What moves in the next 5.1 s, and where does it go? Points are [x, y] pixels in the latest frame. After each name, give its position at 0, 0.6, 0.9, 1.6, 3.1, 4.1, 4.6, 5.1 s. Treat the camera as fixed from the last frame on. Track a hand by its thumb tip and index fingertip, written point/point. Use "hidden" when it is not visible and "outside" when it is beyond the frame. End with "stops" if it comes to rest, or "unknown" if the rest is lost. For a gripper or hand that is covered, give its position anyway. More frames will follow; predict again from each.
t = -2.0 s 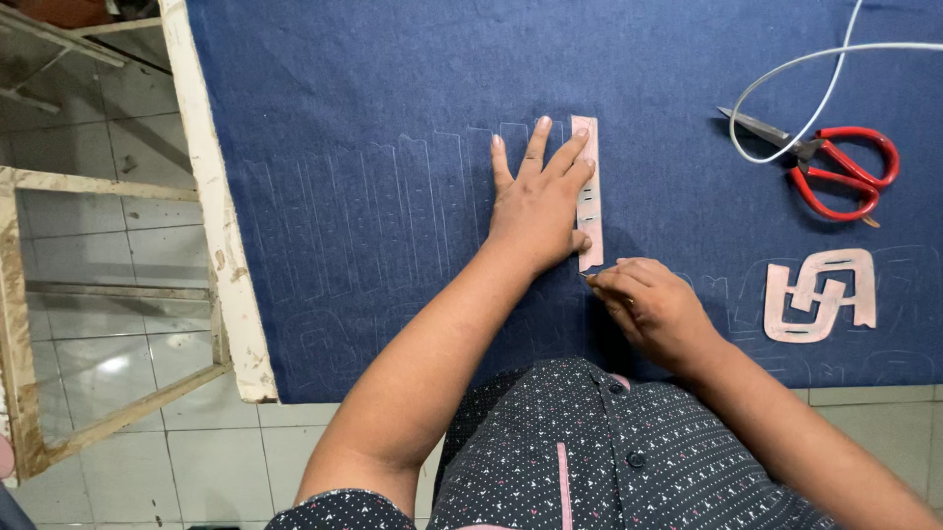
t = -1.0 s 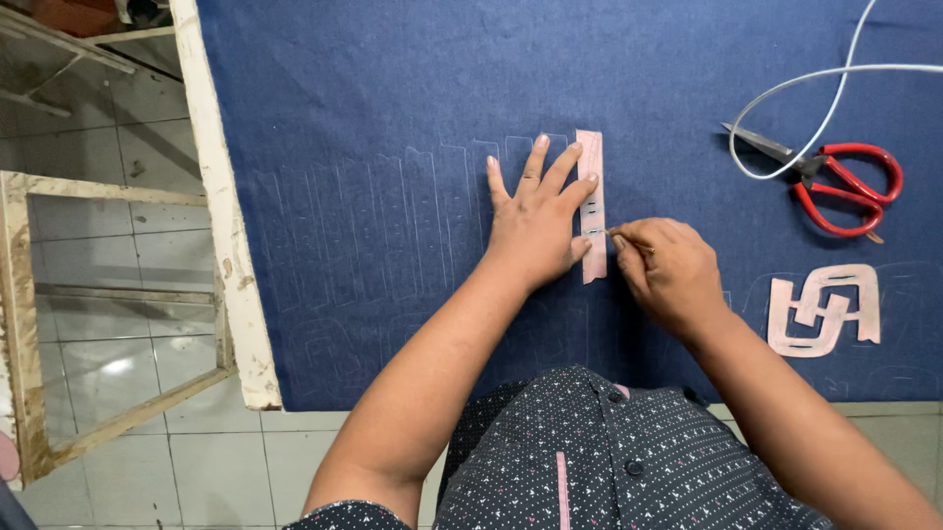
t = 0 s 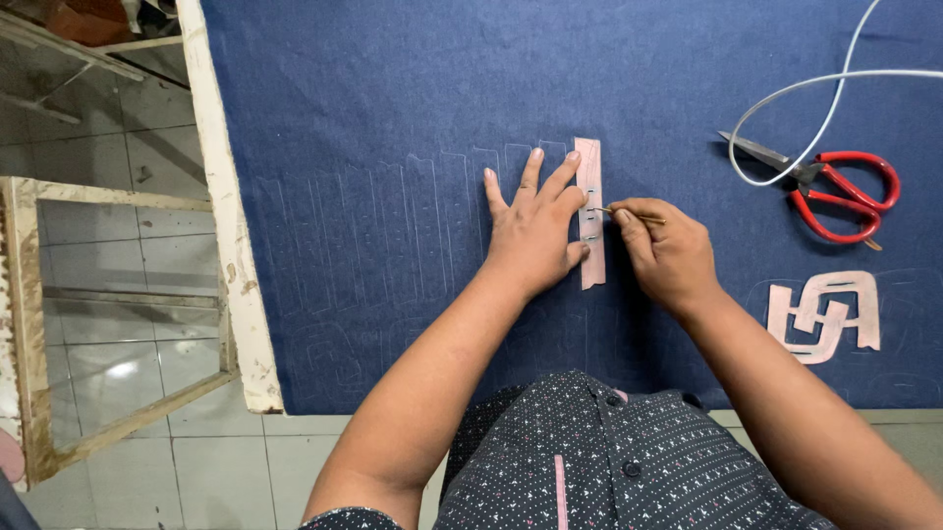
pink slotted strip template: [591, 212] [589, 213] [587, 212] [618, 208] stops
thin brass marking pen: [626, 213] [625, 196] [621, 192] [646, 259] [626, 192] [644, 163] [660, 291] [641, 299]
left hand: [583, 253]/[581, 206] [580, 254]/[577, 208] [580, 251]/[577, 205] [609, 243]/[608, 172] [629, 260]/[617, 219] [613, 263]/[620, 225] [614, 231]/[625, 190] [608, 263]/[617, 209]
right hand: [622, 214]/[617, 207] [617, 195]/[612, 188] [615, 195]/[609, 190] [631, 277]/[634, 229] [620, 206]/[624, 201] [646, 172]/[649, 164] [658, 300]/[661, 292] [641, 312]/[639, 300]

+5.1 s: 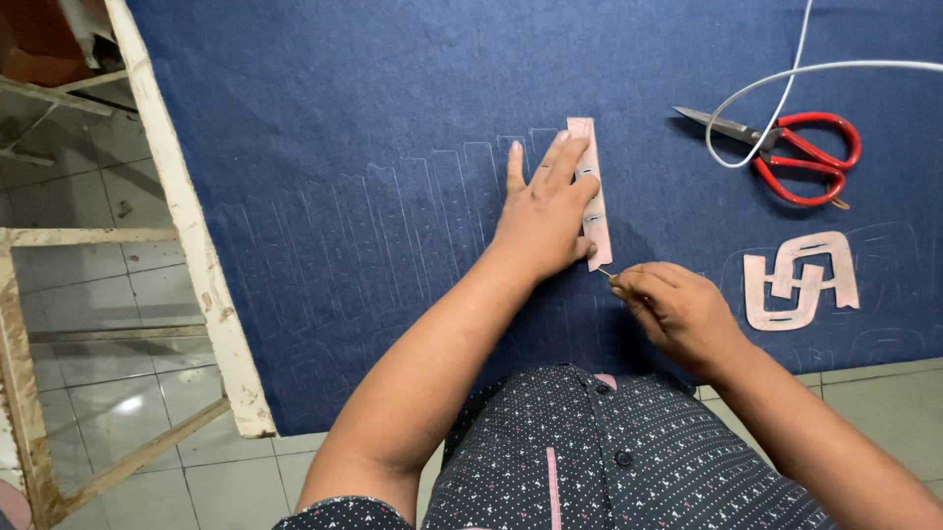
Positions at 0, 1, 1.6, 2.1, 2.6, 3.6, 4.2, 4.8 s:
pink slotted strip template: [591, 193] [592, 195] [591, 195] [591, 195] [591, 196] [587, 192] [610, 182] [612, 182]
thin brass marking pen: [622, 284] [609, 210] [629, 229] [628, 229] [619, 213] [613, 171] hidden hidden
left hand: [587, 251]/[589, 196] [563, 197]/[589, 193] [588, 235]/[589, 192] [588, 234]/[581, 199] [588, 235]/[581, 197] [584, 233]/[580, 189] [608, 226]/[604, 165] [608, 231]/[611, 164]
right hand: [623, 297]/[620, 285] [603, 214]/[601, 204] [628, 231]/[628, 223] [624, 230]/[625, 224] [611, 212]/[613, 205] [603, 172]/[604, 168] [640, 253]/[639, 209] [628, 258]/[631, 216]

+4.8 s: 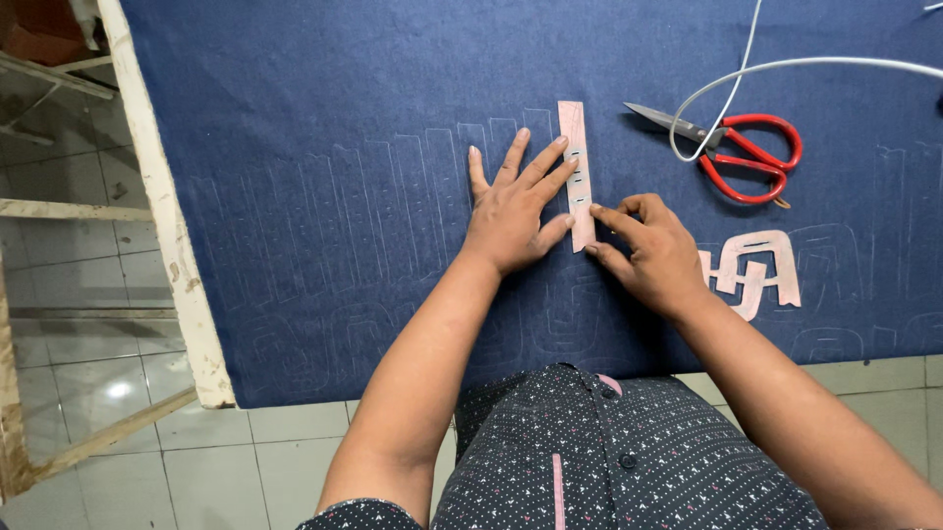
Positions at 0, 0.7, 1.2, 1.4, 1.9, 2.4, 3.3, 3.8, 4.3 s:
thin brass marking pen: hidden hidden hidden hidden hidden hidden [606, 263] [603, 265] [606, 239]
left hand: [573, 224]/[577, 159] [578, 247]/[579, 169] [595, 227]/[578, 181] [595, 222]/[575, 173] [597, 211]/[594, 205] [578, 236]/[580, 191] [578, 235]/[584, 173] [577, 236]/[585, 172] [572, 183]/[585, 172]
right hand: [591, 252]/[595, 210] [603, 235]/[594, 205] [577, 166]/[580, 163] [573, 150]/[578, 144] [582, 95]/[584, 90] [604, 162]/[607, 156] [602, 273]/[606, 262] [606, 275]/[602, 265] [599, 241]/[599, 234]

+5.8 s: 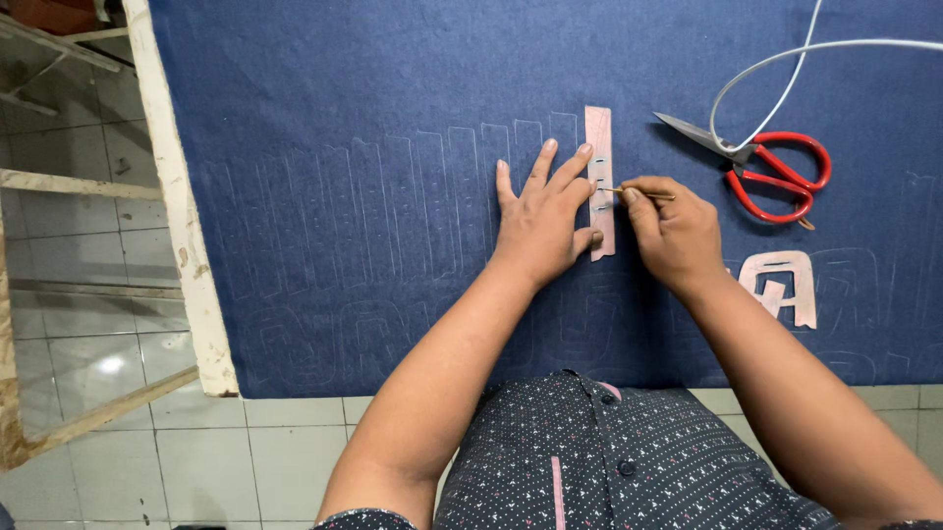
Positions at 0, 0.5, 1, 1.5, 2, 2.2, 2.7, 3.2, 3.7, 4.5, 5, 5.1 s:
pink slotted strip template: [601, 183] [600, 184] [600, 184] [619, 181] [624, 182] [624, 182] [624, 181] [621, 177] [627, 178] stops
thin brass marking pen: [637, 193] [623, 185] [625, 167] [638, 202] [651, 235] [650, 235] [648, 237] hidden hidden hidden [668, 263] [668, 264]
left hand: [597, 240]/[592, 191] [596, 241]/[591, 191] [595, 241]/[589, 193] [611, 228]/[616, 174] [615, 225]/[619, 167] [615, 229]/[621, 165] [618, 243]/[621, 168] [630, 228]/[623, 182] [646, 230]/[641, 215] [621, 223]/[628, 192] [620, 234]/[629, 177] [619, 232]/[625, 182]
right hand: [629, 192]/[628, 186] [617, 187]/[618, 180] [619, 166]/[620, 158] [660, 224]/[656, 197] [635, 256]/[638, 207] [636, 255]/[637, 207] [635, 256]/[636, 206] [633, 174]/[636, 166] [630, 145]/[624, 138] [657, 154]/[656, 149] [666, 272]/[664, 261] [665, 273]/[664, 265]

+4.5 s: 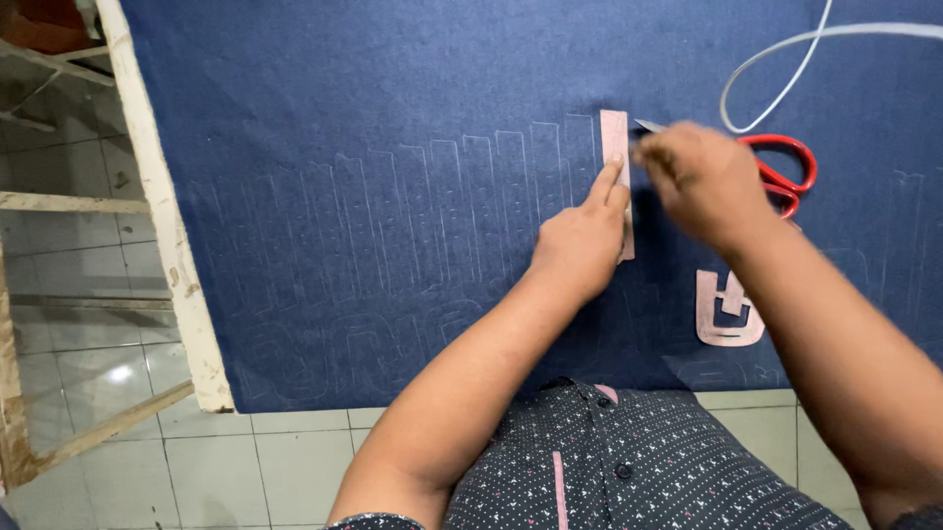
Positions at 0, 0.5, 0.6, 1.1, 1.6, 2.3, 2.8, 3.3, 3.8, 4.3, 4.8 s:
pink slotted strip template: [620, 185] [618, 187] [619, 186] [619, 186] [617, 188] [615, 188] [615, 189] [616, 188] [616, 189] [609, 188] [640, 183]
thin brass marking pen: hidden [659, 266] [659, 268] [635, 282] [634, 263] [653, 223] [653, 207] [652, 189] [644, 167] hidden hidden
red-handled scissors: [740, 158] [740, 158] [740, 158] [740, 158] [740, 158] [740, 158] [740, 158] [740, 158] [740, 158] [732, 161] [880, 164]
left hand: [611, 227]/[617, 196] [611, 238]/[617, 181] [609, 237]/[613, 187] [610, 240]/[614, 178] [609, 192]/[610, 190] [611, 232]/[609, 187] [611, 234]/[603, 195] [610, 233]/[602, 197] [611, 234]/[601, 197] [603, 233]/[603, 182] [633, 228]/[637, 160]
right hand: [643, 158]/[643, 153] [657, 276]/[655, 264] [655, 277]/[655, 269] [631, 291]/[626, 277] [628, 268]/[624, 257] [651, 226]/[648, 217] [646, 208]/[645, 200] [646, 188]/[646, 182] [639, 166]/[641, 160] [680, 198]/[681, 163] [760, 215]/[777, 186]

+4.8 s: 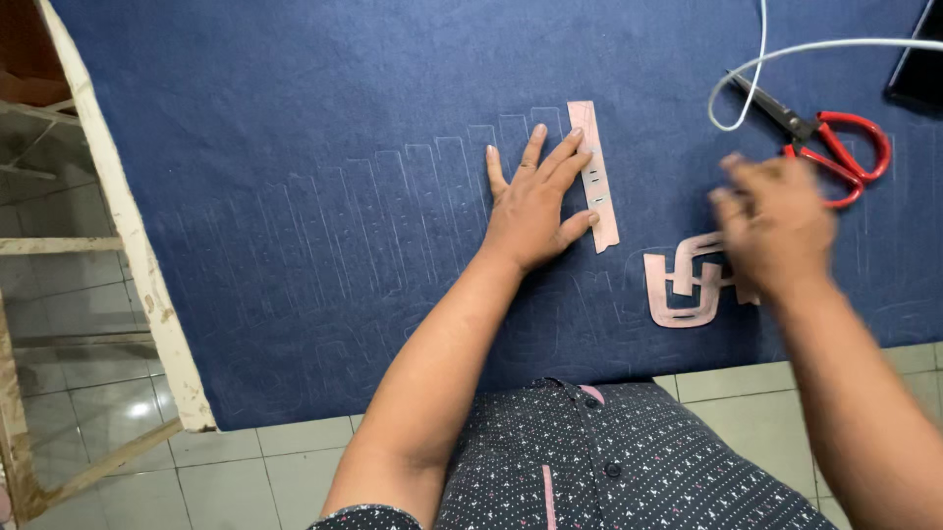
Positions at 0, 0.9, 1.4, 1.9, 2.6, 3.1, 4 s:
pink slotted strip template: [594, 177] [592, 175] [593, 175] [593, 172] [600, 158] [602, 170] [599, 175]
left hand: [592, 220]/[588, 154] [592, 237]/[584, 161] [596, 239]/[584, 159] [613, 218]/[594, 179] [618, 233]/[609, 215] [616, 230]/[619, 205] [598, 230]/[594, 182]
right hand: [716, 197]/[729, 167] [611, 249]/[610, 207] [613, 249]/[611, 207] [630, 182]/[633, 164] [593, 189]/[591, 177] [587, 95]/[594, 93] [642, 250]/[647, 238]

